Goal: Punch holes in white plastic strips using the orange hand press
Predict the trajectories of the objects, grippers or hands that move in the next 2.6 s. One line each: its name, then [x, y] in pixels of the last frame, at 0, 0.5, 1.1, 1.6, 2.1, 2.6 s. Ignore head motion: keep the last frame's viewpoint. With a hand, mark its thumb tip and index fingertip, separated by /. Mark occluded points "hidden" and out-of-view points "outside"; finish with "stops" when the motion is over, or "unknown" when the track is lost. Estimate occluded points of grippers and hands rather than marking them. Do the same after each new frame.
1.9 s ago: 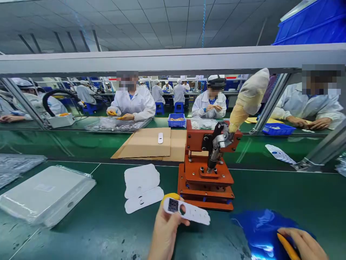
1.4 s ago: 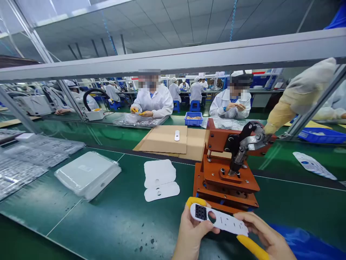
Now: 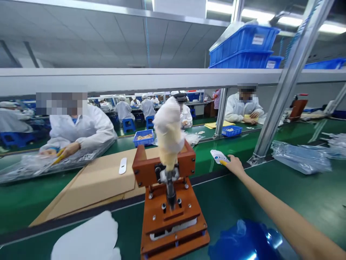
bunch of printed remote faceplates: [219, 157] [209, 154] [215, 205] [223, 233] stops
white plastic strip with hole: hidden hidden outside outside outside [179, 238]
right hand: [221, 162]/[226, 158] [210, 158]/[213, 157] [220, 212]/[223, 195] outside/[192, 259] outside/[204, 245] [196, 232]/[192, 209]

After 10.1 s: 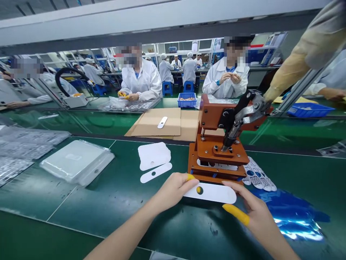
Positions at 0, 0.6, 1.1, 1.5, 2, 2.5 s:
white plastic strip with hole: [210, 192] [220, 167] [218, 166] [217, 165] [217, 165] hidden
cloth-wrapped lever of orange press: [305, 58] [305, 58] [305, 58] [305, 58] [305, 58] [257, 143]
left hand: [198, 181]/[193, 195] [191, 163]/[191, 155] [194, 166]/[198, 158] [195, 168]/[198, 160] [182, 163]/[184, 156] [176, 163]/[180, 161]
right hand: [224, 205]/[222, 184] [236, 174]/[234, 167] [229, 168]/[229, 160] [231, 168]/[230, 161] [247, 172]/[238, 166] [248, 123]/[255, 136]

